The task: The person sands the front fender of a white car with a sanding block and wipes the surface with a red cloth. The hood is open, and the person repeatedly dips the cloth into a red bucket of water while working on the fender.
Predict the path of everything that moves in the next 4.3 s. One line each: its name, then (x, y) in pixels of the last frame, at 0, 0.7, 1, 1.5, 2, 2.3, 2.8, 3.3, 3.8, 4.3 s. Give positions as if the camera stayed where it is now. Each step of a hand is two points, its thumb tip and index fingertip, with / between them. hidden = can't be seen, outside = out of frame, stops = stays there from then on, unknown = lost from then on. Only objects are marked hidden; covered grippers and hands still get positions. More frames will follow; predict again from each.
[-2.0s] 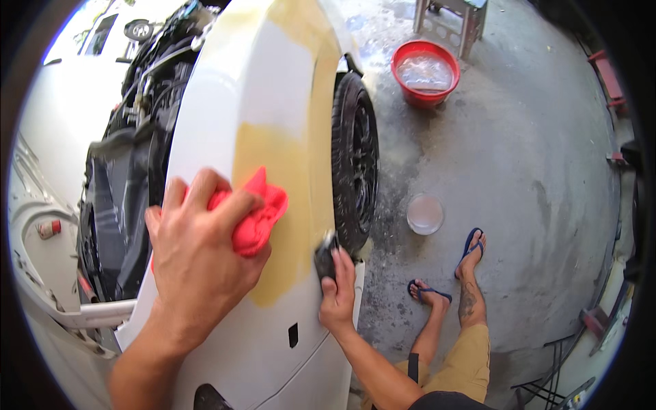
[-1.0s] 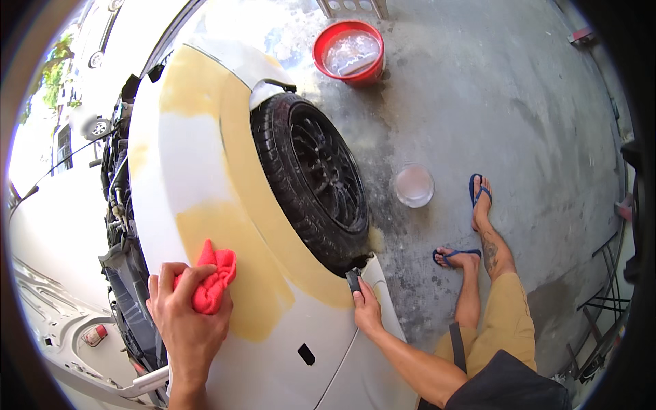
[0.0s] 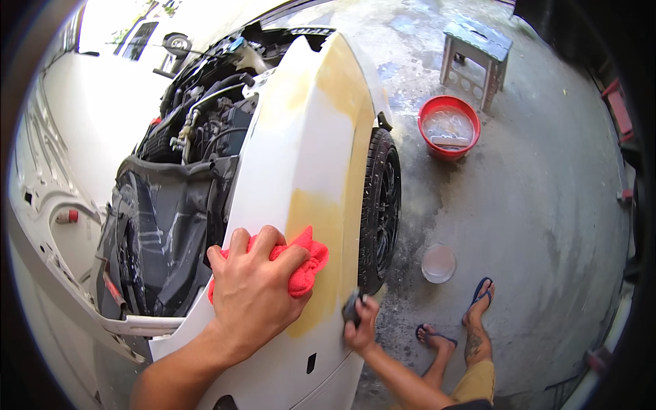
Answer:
red cloth: (297, 264) (295, 264) (297, 263) (296, 266) (287, 267) (288, 264) (288, 265) (288, 262) (290, 255) (292, 252)
black sanding block: (353, 306) (346, 238) (346, 332) (348, 316) (332, 212) (340, 307) (319, 205) (336, 162) (336, 290) (338, 210)
left hand: (300, 283)/(300, 262) (295, 288)/(303, 263) (296, 288)/(302, 263) (298, 290)/(301, 265) (282, 289)/(292, 261) (281, 284)/(289, 257) (285, 286)/(290, 259) (281, 283)/(291, 252) (292, 275)/(292, 246) (288, 271)/(295, 243)
right hand: (344, 313)/(355, 290) (340, 271)/(349, 237) (347, 336)/(346, 325) (351, 311)/(348, 315) (337, 231)/(336, 217) (339, 303)/(331, 308) (332, 230)/(323, 216) (336, 198)/(341, 174) (336, 275)/(336, 261) (346, 231)/(341, 214)

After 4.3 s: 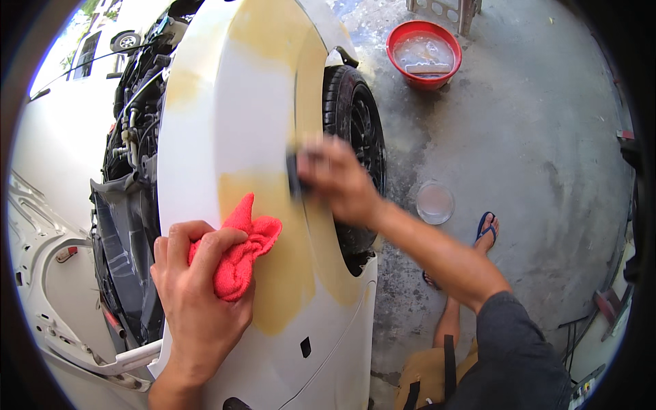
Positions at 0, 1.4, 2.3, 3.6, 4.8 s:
red cloth: (241, 249) (255, 49) (366, 339) (409, 396) outside
black sanding block: (297, 174) hidden hidden (583, 365) outside
left hand: (244, 269)/(239, 240) (300, 40)/(298, 36) (376, 340)/(357, 334) (399, 390)/(401, 389) outside/(497, 399)
right hand: (314, 196)/(300, 180) (624, 274)/(631, 258) unknown

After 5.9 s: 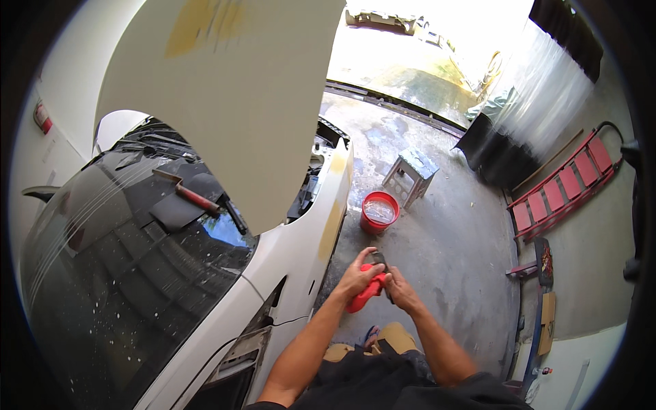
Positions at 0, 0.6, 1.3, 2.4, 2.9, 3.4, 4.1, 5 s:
red cloth: (366, 290) (341, 198) (338, 191) (337, 189) (340, 189) (344, 188) stops
black sanding block: (380, 266) (343, 216) (343, 196) (331, 222) (346, 195) (341, 205) (347, 204) (347, 202)
left hand: (382, 267)/(375, 249) (348, 206)/(347, 192) (338, 199)/(337, 188) (338, 197)/(338, 185) (340, 196)/(341, 185) (345, 196)/(344, 185) stops
right hand: (384, 276)/(381, 260) (341, 222)/(342, 222) (340, 201)/(342, 204) (329, 216)/(332, 219) (343, 198)/(343, 203) (343, 204)/(342, 208) (345, 209)/(342, 211) (344, 202)/(346, 205)

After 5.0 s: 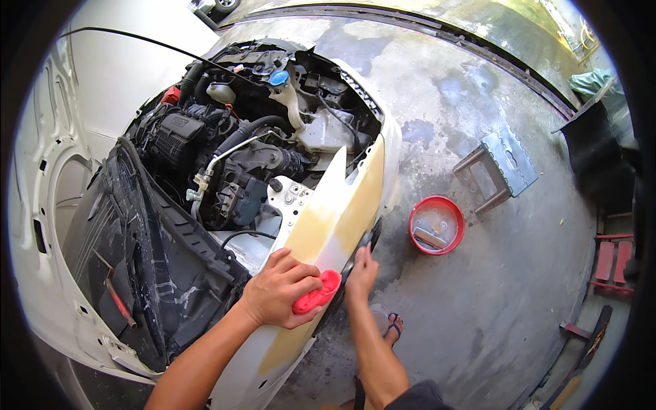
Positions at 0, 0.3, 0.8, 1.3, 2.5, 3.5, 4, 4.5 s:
red cloth: (320, 291) (314, 288) (312, 287) (313, 286) (312, 288) (288, 278) stops
black sanding block: (362, 246) (350, 254) (363, 228) (357, 248) (361, 236) (341, 253) (354, 224) (351, 234)
left hand: (318, 308)/(317, 287) (314, 303)/(314, 285) (309, 305)/(311, 286) (311, 304)/(311, 286) (310, 305)/(311, 286) (287, 294)/(279, 273) stops
right hand: (353, 253)/(362, 247) (352, 247)/(362, 238) (353, 243)/(364, 236) (349, 261)/(365, 244) (352, 252)/(366, 235) (342, 253)/(359, 235) (347, 243)/(364, 227) (350, 240)/(363, 226)

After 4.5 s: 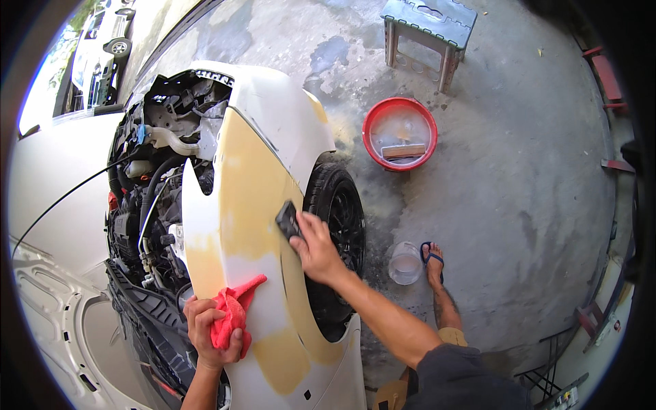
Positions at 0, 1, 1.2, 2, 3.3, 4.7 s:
black sanding block: (289, 220) (303, 169) (305, 183) (307, 171) (296, 228) (295, 276)
left hand: (240, 329)/(220, 314) (246, 341)/(224, 326) (245, 341)/(224, 327) (250, 341)/(228, 328) (243, 341)/(222, 327) (246, 337)/(227, 322)
right hand: (291, 227)/(298, 202) (302, 182)/(307, 165) (301, 182)/(306, 167) (302, 176)/(305, 163) (283, 241)/(300, 212) (285, 281)/(296, 237)

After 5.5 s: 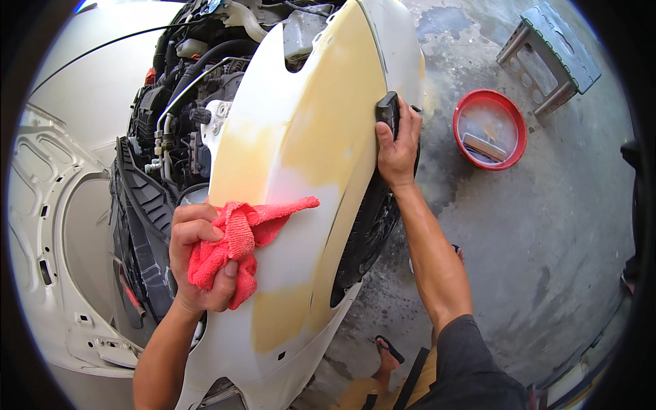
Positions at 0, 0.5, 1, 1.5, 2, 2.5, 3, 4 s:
red cloth: (234, 244) (232, 245) (233, 245) (291, 200) (364, 135) (449, 203) (464, 180) (487, 137)
black sanding block: (387, 116) (383, 138) (390, 126) (376, 295) (561, 373) (608, 312) (502, 96) (422, 87)
left hand: (235, 264)/(214, 233) (233, 263)/(213, 228) (231, 261)/(213, 224) (285, 233)/(298, 200) (397, 145)/(392, 138) (460, 183)/(439, 169) (519, 105)/(484, 78) (417, 99)/(407, 67)
right hand: (358, 166)/(388, 130) (361, 185)/(386, 141) (365, 163)/(392, 127) (391, 303)/(387, 287) (558, 365)/(571, 367) (600, 306)/(614, 305) (515, 108)/(500, 89) (404, 33)/(389, 48)

